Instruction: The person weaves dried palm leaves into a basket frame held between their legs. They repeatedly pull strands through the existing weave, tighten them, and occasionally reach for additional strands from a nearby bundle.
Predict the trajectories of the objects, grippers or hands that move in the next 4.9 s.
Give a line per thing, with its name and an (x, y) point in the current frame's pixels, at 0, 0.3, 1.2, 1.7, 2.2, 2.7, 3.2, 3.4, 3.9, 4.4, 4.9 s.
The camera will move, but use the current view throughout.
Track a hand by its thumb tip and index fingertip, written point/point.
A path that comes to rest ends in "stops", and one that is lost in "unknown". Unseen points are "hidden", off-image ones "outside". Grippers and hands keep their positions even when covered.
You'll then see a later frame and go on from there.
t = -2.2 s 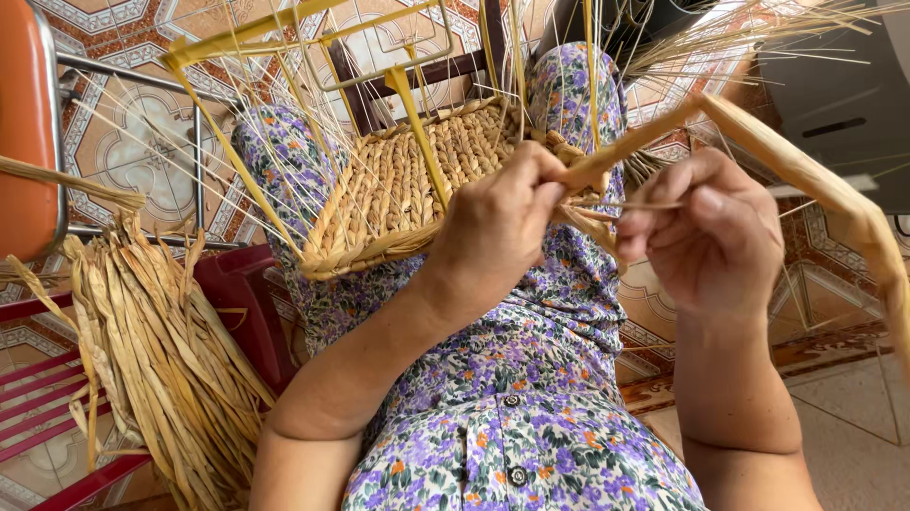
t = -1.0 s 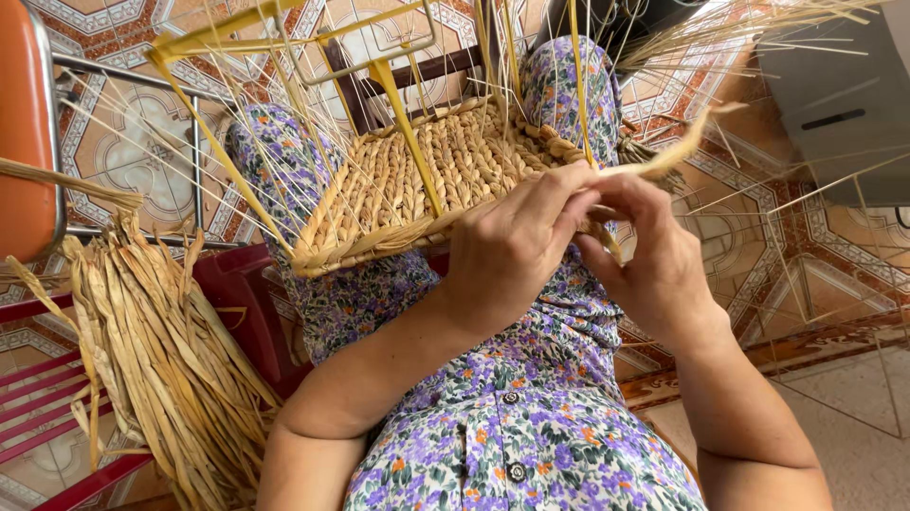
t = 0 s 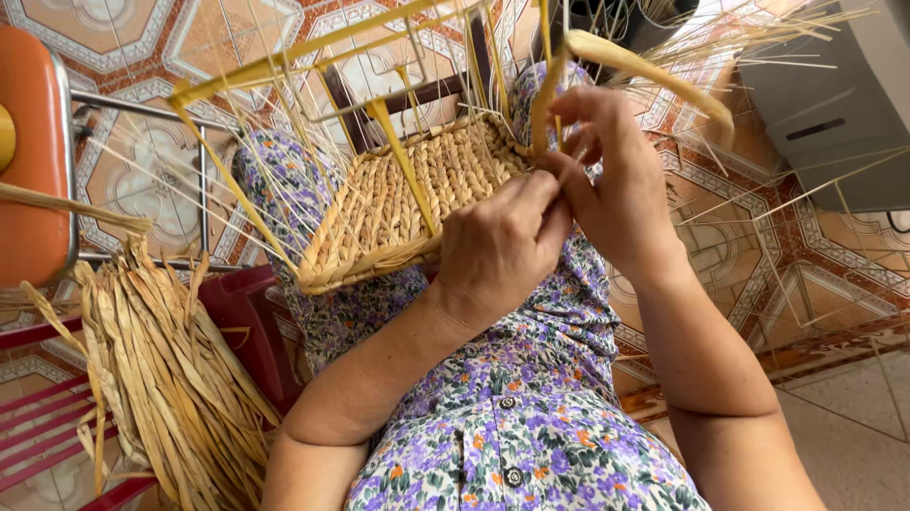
woven basket with yellow wire frame: (412, 192) (407, 194) (413, 191) (413, 190) (415, 188) (418, 195) (409, 190) (400, 195) (416, 195) (423, 183) (423, 175)
long pale yellow dried leaf strand: (633, 65) (580, 63) (656, 153) (745, 297) (633, 359) (546, 351) (548, 344) (548, 344) (557, 356) (537, 361) (537, 361)
tan dried leaf strand: (604, 201) (594, 208) (599, 205) (608, 219) (620, 203) (748, 57) (592, 69) (587, 76) (558, 112) (470, 165) (631, 245)
left hand: (569, 200)/(554, 198) (557, 171)/(549, 177) (565, 218)/(569, 179) (603, 207)/(595, 136) (569, 204)/(581, 180) (553, 198)/(566, 189) (534, 144)/(535, 131) (546, 135)/(530, 126) (560, 200)/(551, 153) (469, 283)/(475, 289) (493, 263)/(477, 213)
right hand: (547, 147)/(561, 103) (581, 147)/(567, 98) (691, 122)/(682, 131) outside/(892, 389) (600, 217)/(595, 183) (575, 178)/(587, 161) (578, 182)/(581, 145) (565, 205)/(601, 135) (588, 216)/(608, 188) (577, 213)/(586, 179) (574, 198)/(560, 168)

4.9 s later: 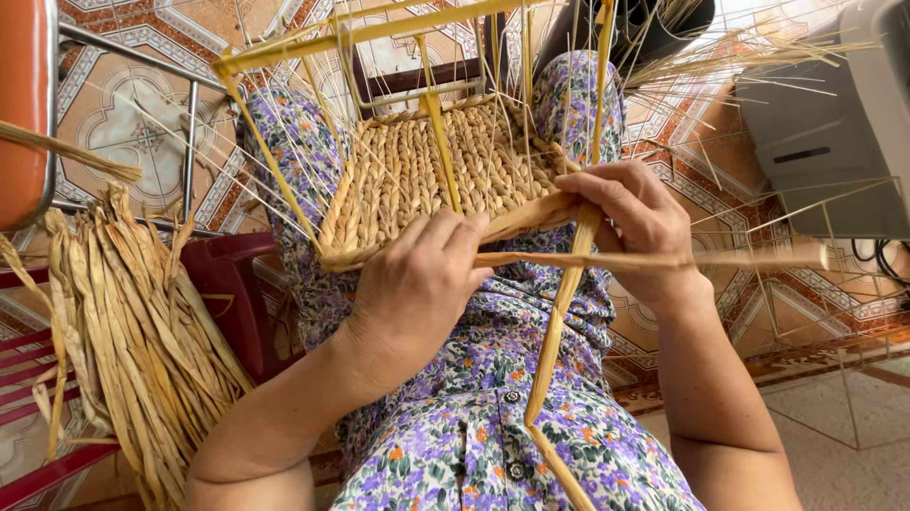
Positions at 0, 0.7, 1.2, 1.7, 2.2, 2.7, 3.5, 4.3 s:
woven basket with yellow wire frame: (434, 170) (436, 169) (436, 175) (458, 156) (466, 135) (464, 146) (447, 145) (439, 135)
long pale yellow dried leaf strand: (546, 362) (546, 362) (546, 362) (546, 362) (435, 292) (387, 267) (499, 290) (329, 318)
tan dried leaf strand: (626, 261) (671, 232) (389, 326) (453, 328) (453, 328) (453, 328) (453, 328) (552, 226)
left hand: (492, 265)/(481, 214) (547, 205)/(538, 211) (385, 368)/(417, 345) (616, 323)/(551, 268) (515, 198)/(512, 231) (537, 179)/(555, 182) (544, 229)/(533, 140) (518, 224)/(520, 170)
right hand: (575, 209)/(567, 178) (557, 201)/(563, 184) (601, 222)/(583, 180) (655, 168)/(646, 123) (619, 186)/(614, 142) (585, 183)/(592, 157) (576, 164)/(579, 161) (596, 149)/(602, 124)

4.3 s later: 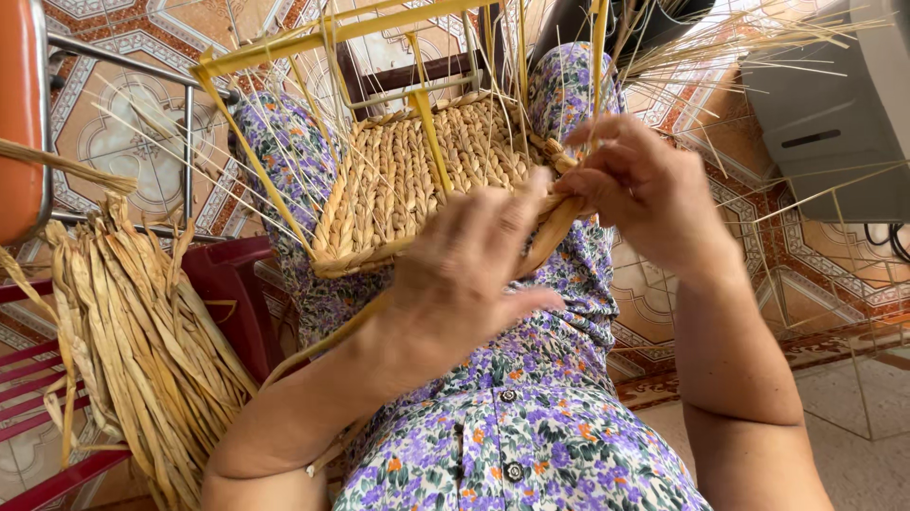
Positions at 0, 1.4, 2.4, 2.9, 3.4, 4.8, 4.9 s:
woven basket with yellow wire frame: (429, 170) (420, 164) (417, 158) (404, 169) (413, 157) (400, 171) (399, 171)
long pale yellow dried leaf strand: (334, 338) (517, 247) (364, 215) (296, 117) (280, 296) (250, 350) (250, 350)
tan dried leaf strand: (543, 244) (281, 198) (396, 258) (290, 307) (291, 357) (490, 101) (452, 140)
left hand: (511, 241)/(511, 192) (504, 227)/(488, 158) (360, 273)/(330, 238) (519, 175)/(519, 180) (467, 242)/(448, 185) (492, 196)/(480, 201) (488, 209)/(486, 207)
right hand: (584, 169)/(588, 145) (545, 193)/(536, 180) (517, 209)/(517, 187) (544, 185)/(540, 178) (527, 196)/(527, 187) (518, 186)/(519, 182) (511, 189)/(511, 183)

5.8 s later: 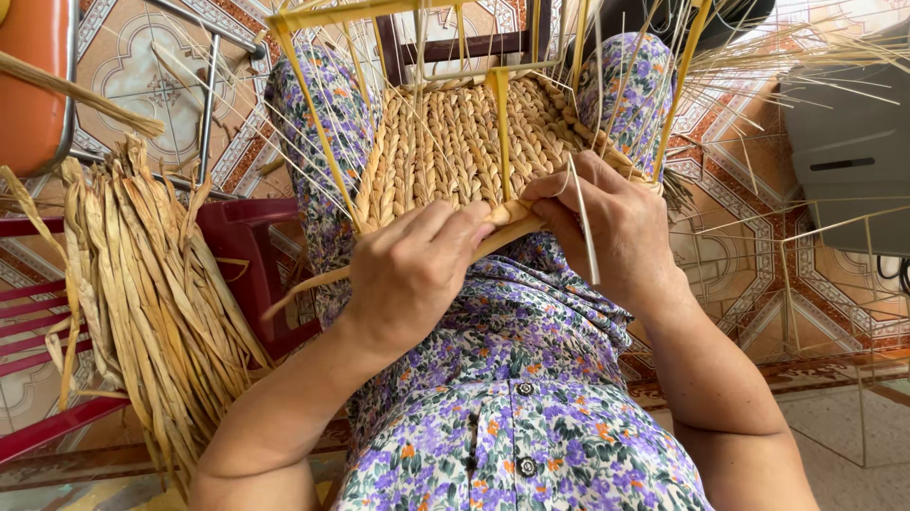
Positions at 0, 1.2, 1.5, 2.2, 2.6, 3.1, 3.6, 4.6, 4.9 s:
woven basket with yellow wire frame: (476, 149) (472, 148) (474, 149) (466, 156) (484, 155) (475, 128) (468, 119) (477, 130) (464, 124)
long pale yellow dried leaf strand: (505, 236) (511, 235) (517, 220) (491, 84) (549, 70) (421, 164) (346, 207) (286, 237) (283, 244)
tan dried leaf strand: (313, 282) (270, 300) (273, 297) (286, 344) (420, 260) (420, 260) (420, 260) (420, 260) (262, 285)
left hand: (487, 232)/(477, 212) (477, 281)/(456, 218) (459, 246)/(483, 209) (501, 253)/(499, 235) (506, 182)/(495, 123) (391, 202)/(402, 191) (259, 205)/(239, 223) (460, 384)/(384, 260) (450, 219)/(475, 176)
right hand: (534, 201)/(535, 198) (548, 182)/(561, 180) (553, 204)/(554, 183) (530, 181)/(545, 165) (516, 203)/(517, 197) (549, 225)/(583, 159) (539, 198)/(538, 147) (536, 201)/(532, 122) (546, 188)/(536, 139)

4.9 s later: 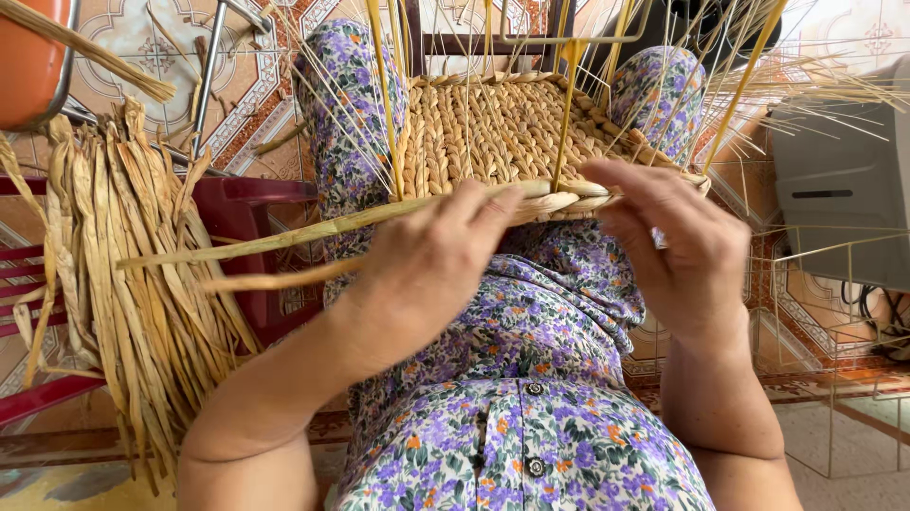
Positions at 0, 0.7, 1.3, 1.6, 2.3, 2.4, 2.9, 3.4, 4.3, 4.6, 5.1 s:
woven basket with yellow wire frame: (512, 135) (527, 140) (535, 141) (533, 145) (537, 150) (537, 153) (541, 157) (538, 158) (542, 158) stops
long pale yellow dried leaf strand: (313, 231) (313, 231) (479, 255) (299, 335) (508, 136) (575, 110) (474, 256) (288, 303) (307, 314) (278, 355) (284, 363)
tan dried leaf strand: (299, 277) (623, 109) (327, 233) (320, 252) (308, 242) (308, 242) (298, 283) (286, 274) (492, 159) (333, 207) (333, 247)
left hand: (482, 224)/(513, 185) (544, 184)/(529, 177) (472, 226)/(471, 200) (482, 256)/(505, 207) (509, 191)/(504, 185) (531, 193)/(521, 194) (471, 238)/(455, 189) (457, 240)/(468, 212) (511, 224)/(500, 218) (481, 251)/(477, 203) (455, 252)/(474, 204)
right hand: (588, 204)/(589, 157) (564, 191)/(567, 181) (546, 194)/(552, 194) (593, 171)/(592, 168) (536, 204)/(539, 197) (544, 196)/(543, 189) (518, 216)/(519, 200) (544, 204)/(537, 192) (525, 200)/(527, 195) (502, 208)/(501, 205) (529, 177)/(538, 165)

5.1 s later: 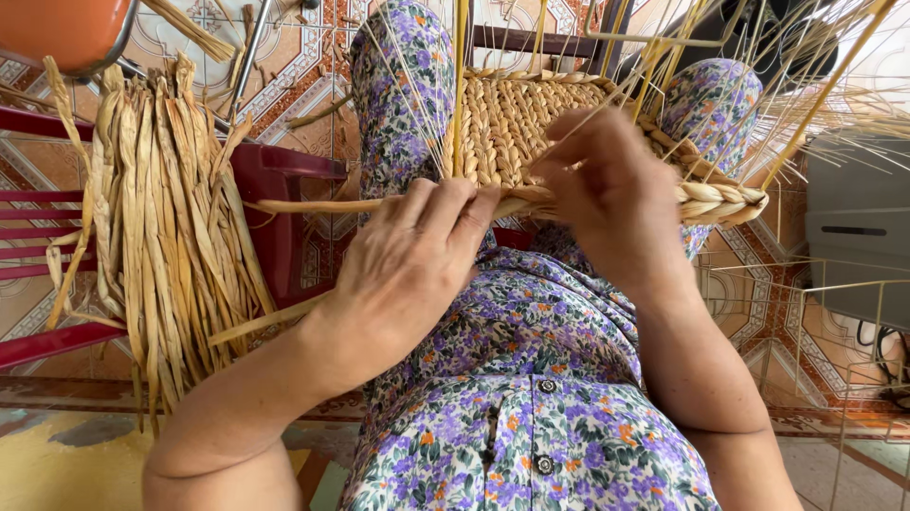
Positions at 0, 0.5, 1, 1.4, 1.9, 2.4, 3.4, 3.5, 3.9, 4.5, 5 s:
woven basket with yellow wire frame: (569, 139) (572, 141) (572, 146) (574, 150) (574, 149) (576, 156) (576, 148) (576, 148) (584, 150) stops
long pale yellow dried leaf strand: (270, 321) (256, 147) (519, 87) (302, 155) (373, 196) (353, 208) (357, 194) (357, 194) (327, 220) (280, 222) (444, 250)
tan dried leaf strand: (334, 206) (319, 233) (306, 257) (378, 240) (476, 217) (361, 272) (455, 226) (469, 218) (484, 213) (397, 127) (494, 80)
left hand: (461, 227)/(487, 176) (459, 199)/(454, 174) (502, 178)/(489, 174) (472, 218)/(435, 164) (456, 235)/(448, 219) (505, 236)/(516, 215) (426, 216)/(414, 203) (448, 230)/(430, 216) (470, 241)/(476, 188) (483, 257)/(454, 230) (459, 168)/(475, 131)
right hand: (548, 154)/(559, 141) (484, 209)/(484, 184) (514, 184)/(516, 172) (492, 201)/(490, 187) (600, 247)/(592, 233) (565, 268)/(538, 219) (696, 191)/(685, 185) (623, 209)/(610, 203) (507, 195)/(503, 152) (473, 200)/(484, 185) (497, 168)/(508, 156)

